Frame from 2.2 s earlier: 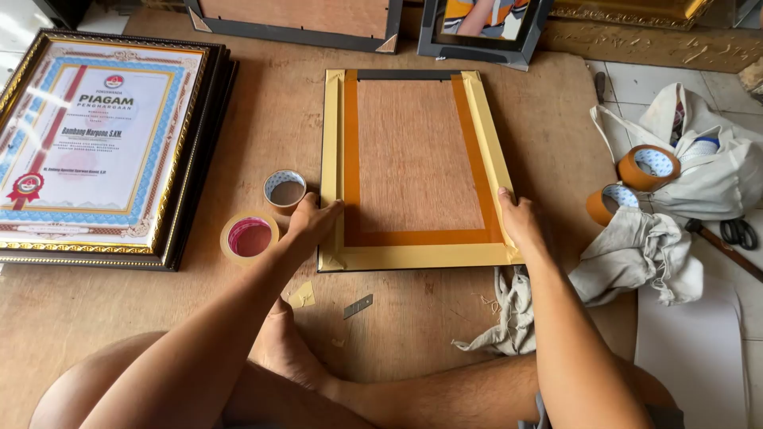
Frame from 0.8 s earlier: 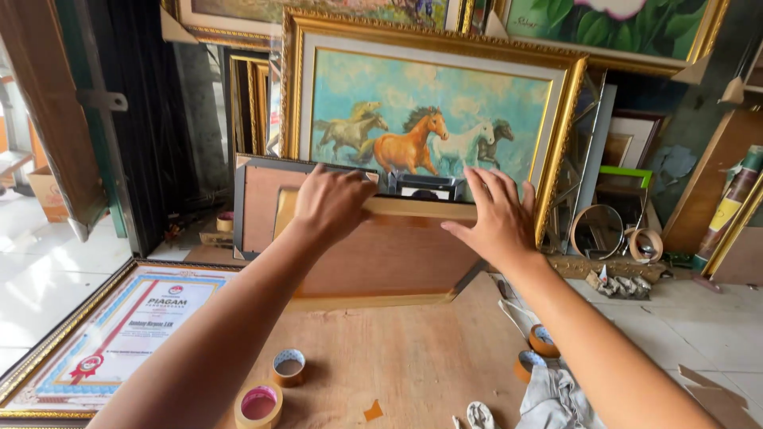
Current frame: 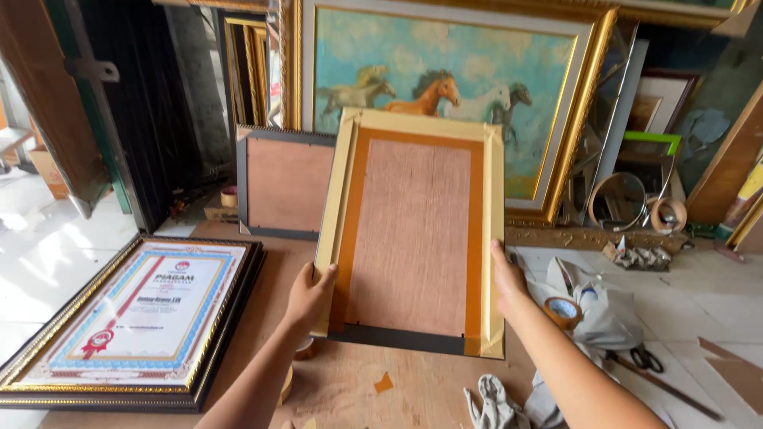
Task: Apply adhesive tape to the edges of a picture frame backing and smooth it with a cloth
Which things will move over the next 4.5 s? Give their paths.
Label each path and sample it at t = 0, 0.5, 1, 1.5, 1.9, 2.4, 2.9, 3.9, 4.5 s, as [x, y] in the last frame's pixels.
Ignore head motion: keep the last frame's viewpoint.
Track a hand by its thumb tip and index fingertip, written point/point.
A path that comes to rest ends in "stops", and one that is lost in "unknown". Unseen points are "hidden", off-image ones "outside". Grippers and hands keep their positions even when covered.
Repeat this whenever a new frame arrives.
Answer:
picture frame with taped plywood backing: [412, 232] [400, 311] [399, 318] [397, 314] [398, 307] stops
brown tape roll: [305, 348] [305, 348] [305, 348] [336, 344] [365, 340] [375, 367] [382, 371] [360, 372] [322, 362]
left hand: [334, 269]/[326, 270] [340, 330]/[334, 346] [355, 350]/[329, 339] [313, 333]/[311, 323] [381, 351]/[376, 348] [381, 389]/[376, 386] [392, 383]/[386, 382] [358, 380]/[368, 360] [326, 381]/[326, 352]
right hand: [488, 237]/[498, 263] [461, 299]/[467, 305] [460, 314]/[467, 317] [457, 323]/[462, 314] [409, 361]/[414, 337] [399, 384]/[404, 362] [399, 379]/[408, 369] [416, 361]/[418, 362] [451, 352]/[456, 351]

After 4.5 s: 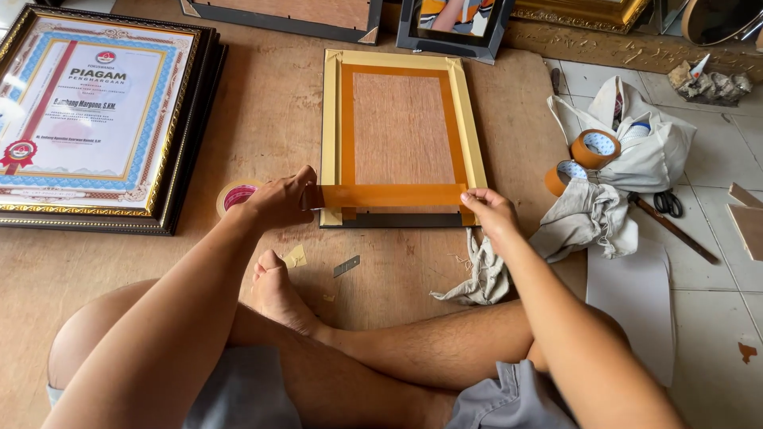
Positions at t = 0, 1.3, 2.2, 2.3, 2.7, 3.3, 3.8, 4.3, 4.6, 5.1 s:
brown tape roll: [305, 197] [330, 194] [332, 194] [331, 194] [332, 195] [332, 194] [321, 194] [313, 202] [316, 204] [323, 204]
left hand: [310, 219]/[309, 186] [341, 207]/[337, 181] [345, 206]/[338, 182] [344, 206]/[338, 182] [341, 201]/[337, 181] [338, 205]/[336, 182] [333, 193]/[318, 170] [321, 204]/[316, 191] [326, 210]/[319, 193] [328, 208]/[325, 190]
right hand: [460, 194]/[465, 193] [466, 203]/[470, 204] [471, 213]/[487, 199] [469, 213]/[489, 197] [467, 195]/[496, 191] [469, 197]/[492, 190] [467, 203]/[492, 187] [467, 203]/[492, 189] [467, 204]/[492, 193] [480, 260]/[483, 246]

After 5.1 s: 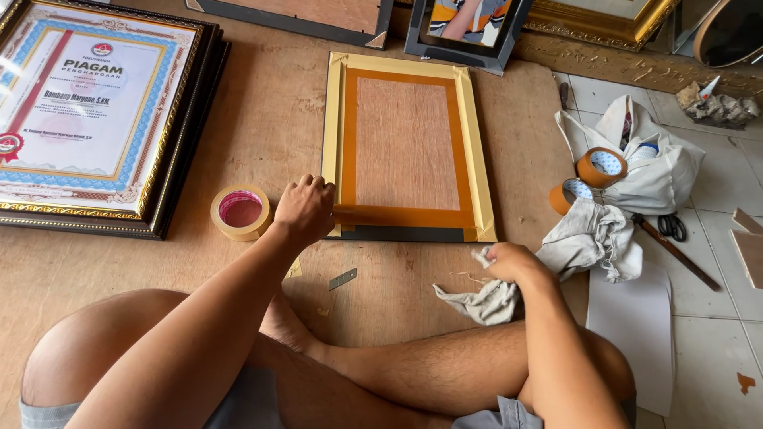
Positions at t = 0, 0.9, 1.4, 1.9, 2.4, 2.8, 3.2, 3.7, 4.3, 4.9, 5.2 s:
brown tape roll: [324, 212] [322, 212] [327, 214] [328, 214] [368, 179] [323, 219] [331, 217] stops
small grey-white cloth: [489, 294] [463, 229] [417, 210] [428, 222] [466, 244] [465, 243] [465, 243] [465, 243] [466, 237] [395, 222] [404, 219]
left hand: [330, 217]/[327, 198] [333, 217]/[323, 200] [339, 217]/[329, 204] [337, 222]/[329, 203] [385, 187]/[378, 143] [341, 222]/[336, 203] [341, 221]/[338, 208] [341, 223]/[337, 208] [342, 220]/[335, 209] [344, 225]/[339, 209] [355, 210]/[347, 194]
right hand: [483, 277]/[486, 263] [460, 241]/[454, 226] [401, 243]/[391, 220] [419, 249]/[410, 230] [466, 247]/[461, 232] [465, 244]/[461, 228] [464, 246]/[460, 229] [464, 246]/[460, 229] [460, 250]/[450, 234] [381, 247]/[366, 235] [388, 243]/[371, 230]

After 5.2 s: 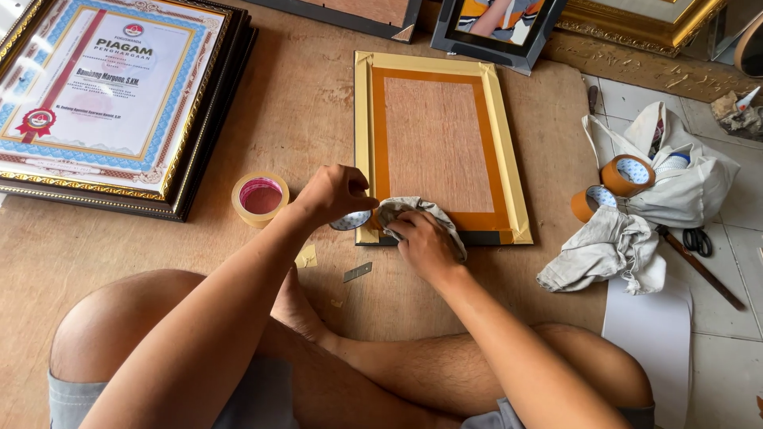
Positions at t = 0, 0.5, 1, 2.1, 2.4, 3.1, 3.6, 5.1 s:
small grey-white cloth: [422, 217] [419, 217] [421, 219] [510, 231] [442, 228] [495, 231] [433, 224] [439, 229]
left hand: [375, 205]/[368, 189] [366, 219]/[359, 200] stops
right hand: [404, 240]/[388, 226] [393, 241]/[375, 224] [399, 240]/[379, 231] [509, 233]/[505, 213] [412, 241]/[402, 224] [480, 243]/[471, 222] [391, 237]/[388, 236] [387, 233]/[390, 234]

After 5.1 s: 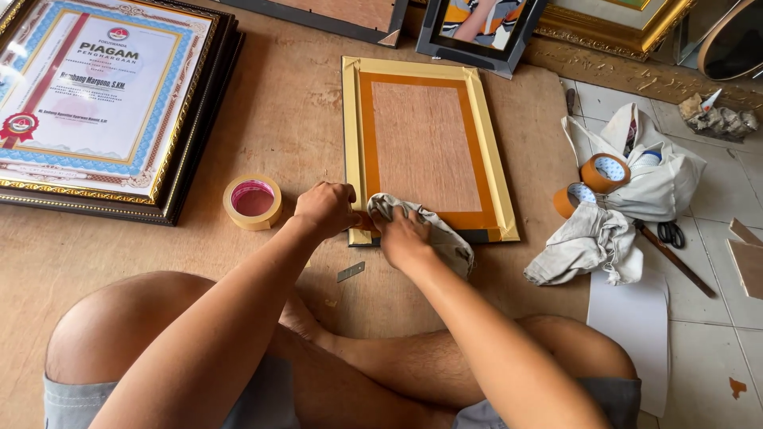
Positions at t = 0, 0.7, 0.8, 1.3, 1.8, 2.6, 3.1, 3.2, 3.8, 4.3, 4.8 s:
small grey-white cloth: [429, 226] [433, 234] [434, 233] [487, 252] [456, 241] [483, 238] stops
metal cutter blade: [351, 272] [351, 272] [351, 272] [351, 272] [351, 272] [351, 272] [349, 274] [352, 270] [375, 205] [373, 211] [371, 212]
left hand: [357, 219]/[352, 204] [356, 220]/[350, 203] [357, 220]/[350, 204] [359, 219]/[350, 204] [358, 220]/[350, 204] [358, 230]/[350, 203] [346, 224]/[353, 204] [350, 225]/[354, 202] [363, 220]/[362, 191] stops
right hand: [378, 231]/[381, 233] [365, 225]/[383, 229] [364, 222]/[384, 224] [497, 237]/[494, 208] [449, 243]/[429, 218] [376, 248]/[373, 234] [359, 279]/[359, 277] [361, 268]/[358, 269] [374, 215]/[384, 203] [378, 222]/[376, 212] [375, 218]/[374, 211]

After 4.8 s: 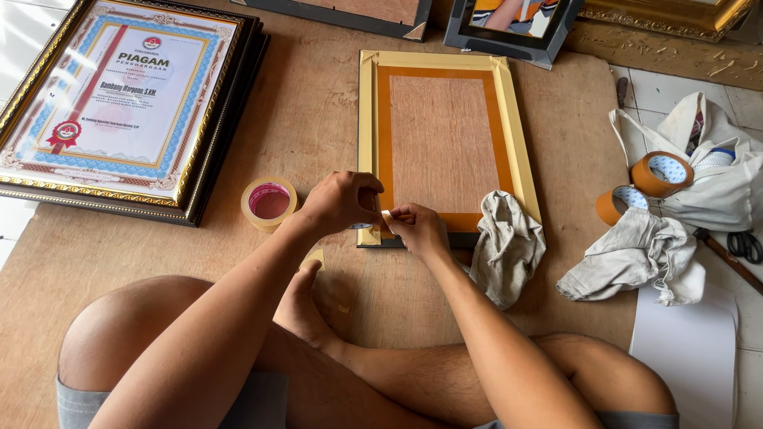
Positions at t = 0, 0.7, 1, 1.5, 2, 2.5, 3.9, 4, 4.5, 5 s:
brown tape roll: [365, 209] [362, 207] [361, 208] [360, 209] [356, 202] [338, 175] [333, 182] stops
beige tape roll with pink core: [268, 203] [268, 203] [268, 203] [268, 203] [268, 203] [268, 203] [380, 254] [382, 265] [407, 250] [402, 240]
metal cutter blade: [387, 216] [388, 218] [389, 223] [392, 232] [390, 234] [382, 254] [375, 277] stops
left hand: [381, 225]/[378, 194] [377, 221]/[374, 192] [376, 221]/[375, 192] [376, 221]/[374, 192] [371, 213]/[371, 184] [340, 190]/[343, 186] [388, 216]/[385, 227] [395, 215]/[395, 234] [418, 251]/[408, 257] [400, 257]/[393, 245]
right hand: [391, 223]/[392, 214] [392, 226]/[391, 216] [393, 227]/[390, 219] [397, 232]/[392, 224] [396, 227]/[395, 228] [394, 258]/[387, 247] [416, 254]/[428, 227] [386, 283]/[415, 219] [402, 262]/[417, 219] [411, 235]/[419, 228]

